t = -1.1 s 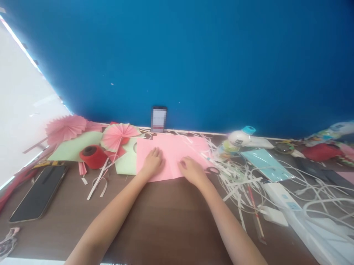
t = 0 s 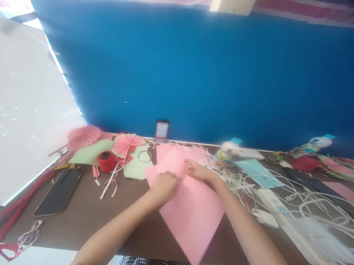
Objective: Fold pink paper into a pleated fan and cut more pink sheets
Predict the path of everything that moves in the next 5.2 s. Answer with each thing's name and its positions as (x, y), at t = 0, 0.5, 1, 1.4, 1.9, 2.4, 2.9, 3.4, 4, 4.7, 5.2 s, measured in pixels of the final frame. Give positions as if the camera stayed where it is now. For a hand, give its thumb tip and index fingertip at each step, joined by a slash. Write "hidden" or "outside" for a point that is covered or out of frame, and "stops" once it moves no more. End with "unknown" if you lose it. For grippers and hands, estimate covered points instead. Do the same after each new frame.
pink paper sheet: (187, 206) (179, 202) (178, 195) (177, 196) (178, 193) (179, 184) (180, 184) (180, 184) (179, 184) (180, 182) (181, 180)
left hand: (176, 185)/(178, 183) (167, 169)/(168, 166) (169, 166)/(172, 168) (169, 165)/(171, 169) (168, 163)/(170, 165) (167, 165)/(167, 157) unknown
right hand: (187, 173)/(180, 161) (180, 171)/(179, 172) (176, 166)/(173, 166) (175, 166)/(172, 167) (175, 165)/(174, 166) (180, 167)/(178, 159) (180, 166)/(179, 158) (179, 165)/(178, 158) (177, 165)/(175, 157) (180, 165)/(177, 158) (180, 166)/(179, 159)

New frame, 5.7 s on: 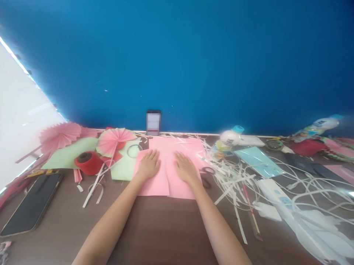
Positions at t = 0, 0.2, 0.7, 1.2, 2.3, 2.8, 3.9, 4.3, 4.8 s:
pink paper sheet: (177, 176) (177, 176) (178, 176) (178, 173) (175, 169) (178, 167) stops

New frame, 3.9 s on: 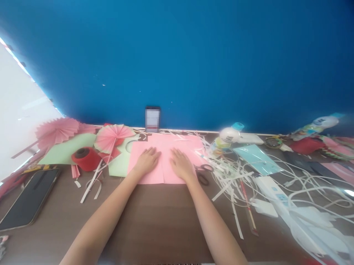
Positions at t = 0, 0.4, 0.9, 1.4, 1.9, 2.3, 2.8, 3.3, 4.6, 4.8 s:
pink paper sheet: (178, 163) (180, 164) (179, 164) (179, 164) (179, 164) (179, 162) (175, 167) (170, 163) (164, 144) (165, 151)
pink paper half sheet: (147, 163) (147, 164) (146, 164) (146, 164) (145, 164) (140, 164) (142, 164) (131, 145) (121, 149) (121, 149)
left hand: (157, 157)/(161, 153) (157, 158)/(160, 152) (155, 159)/(157, 150) (155, 159)/(158, 151) (153, 159)/(156, 151) (148, 160)/(151, 153) (136, 154)/(126, 144) (120, 148)/(107, 139) (151, 158)/(151, 159) (154, 162)/(155, 166)
right hand: (171, 158)/(171, 149) (172, 158)/(171, 149) (171, 158)/(171, 149) (170, 159)/(170, 149) (172, 159)/(171, 149) (173, 159)/(173, 150) (179, 158)/(177, 160) (159, 172)/(164, 170) (185, 164)/(190, 152) (179, 161)/(178, 158)

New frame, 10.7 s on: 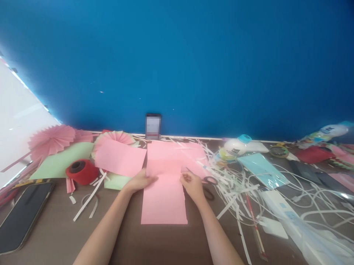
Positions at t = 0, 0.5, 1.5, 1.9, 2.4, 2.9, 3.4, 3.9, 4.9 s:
pink paper sheet: (164, 189) (161, 189) (163, 190) (163, 185) (160, 181) (158, 177) (161, 169) (161, 170) (162, 175)
left hand: (158, 177)/(160, 170) (156, 177)/(157, 172) (156, 176)/(157, 172) (153, 169)/(158, 165) (149, 164)/(152, 163) (147, 163)/(151, 162) (151, 168)/(154, 160) (152, 168)/(155, 161) (153, 172)/(155, 165)
right hand: (181, 176)/(180, 176) (183, 173)/(182, 173) (208, 172)/(206, 169) (224, 173)/(224, 168) (181, 175)/(181, 177) (185, 175)/(185, 170) (181, 177)/(180, 179) (181, 179)/(179, 180) (182, 178)/(181, 181)

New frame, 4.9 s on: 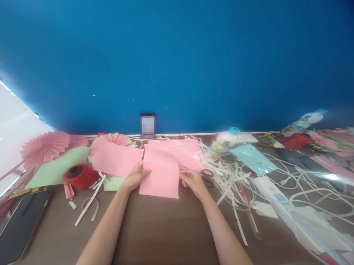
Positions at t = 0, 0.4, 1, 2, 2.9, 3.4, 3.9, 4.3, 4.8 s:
pink paper sheet: (160, 172) (160, 172) (159, 163) (162, 168) (162, 167) (166, 169) (165, 167) stops
right hand: (180, 173)/(179, 176) (179, 173)/(178, 176) (191, 169)/(190, 169) (180, 173)/(180, 175) (181, 171)/(180, 174) (182, 174)/(181, 176) (195, 168)/(193, 168) (182, 171)/(182, 174) (181, 172)/(181, 174)

